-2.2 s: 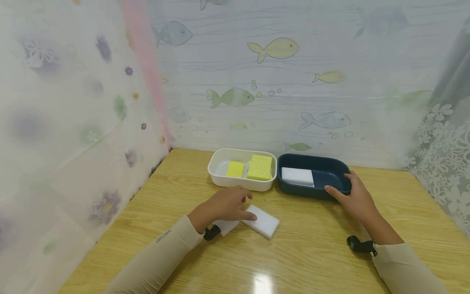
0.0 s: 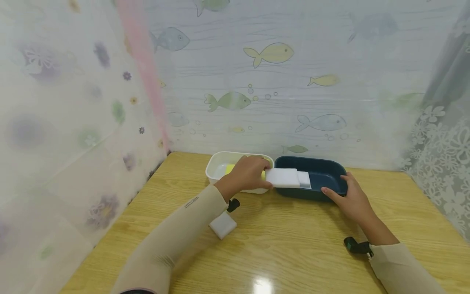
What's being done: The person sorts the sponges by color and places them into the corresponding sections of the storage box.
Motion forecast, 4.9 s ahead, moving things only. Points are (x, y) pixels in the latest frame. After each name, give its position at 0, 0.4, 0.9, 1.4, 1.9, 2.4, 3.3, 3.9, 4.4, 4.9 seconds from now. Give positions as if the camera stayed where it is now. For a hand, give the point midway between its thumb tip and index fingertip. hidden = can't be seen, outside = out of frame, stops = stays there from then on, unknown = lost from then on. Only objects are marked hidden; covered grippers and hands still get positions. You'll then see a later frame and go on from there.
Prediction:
white rectangular sponge: (282, 177) (285, 166) (291, 156) (296, 165) (296, 162) (293, 166) (293, 171) (298, 177) stops
left hand: (269, 179) (272, 169) (278, 158) (286, 164) (284, 164) (284, 167) (282, 168) (279, 165) (252, 161) (232, 176)

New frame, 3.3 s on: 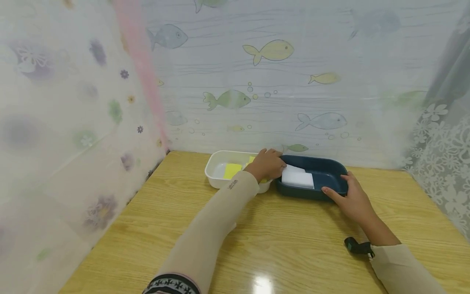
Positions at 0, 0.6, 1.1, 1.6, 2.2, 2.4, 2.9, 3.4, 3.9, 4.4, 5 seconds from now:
white rectangular sponge: (221, 225) (221, 225) (221, 225) (221, 225) (217, 222) (217, 222) (221, 217) (225, 217) (231, 213) (250, 197) (266, 181)
left hand: (282, 167) (279, 164) (252, 161) (231, 176) (222, 205) (218, 211) (219, 211) (217, 217) (222, 212) (240, 200) (256, 182)

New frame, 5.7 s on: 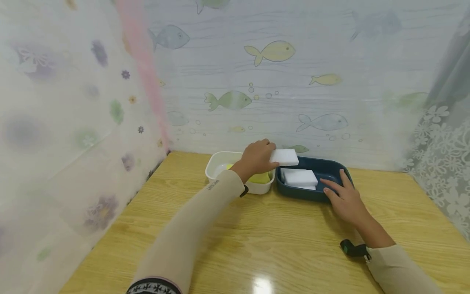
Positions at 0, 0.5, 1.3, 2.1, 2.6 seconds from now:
white rectangular sponge: (283, 158) (294, 161) (294, 165) stops
left hand: (274, 158) (284, 162) (285, 167) stops

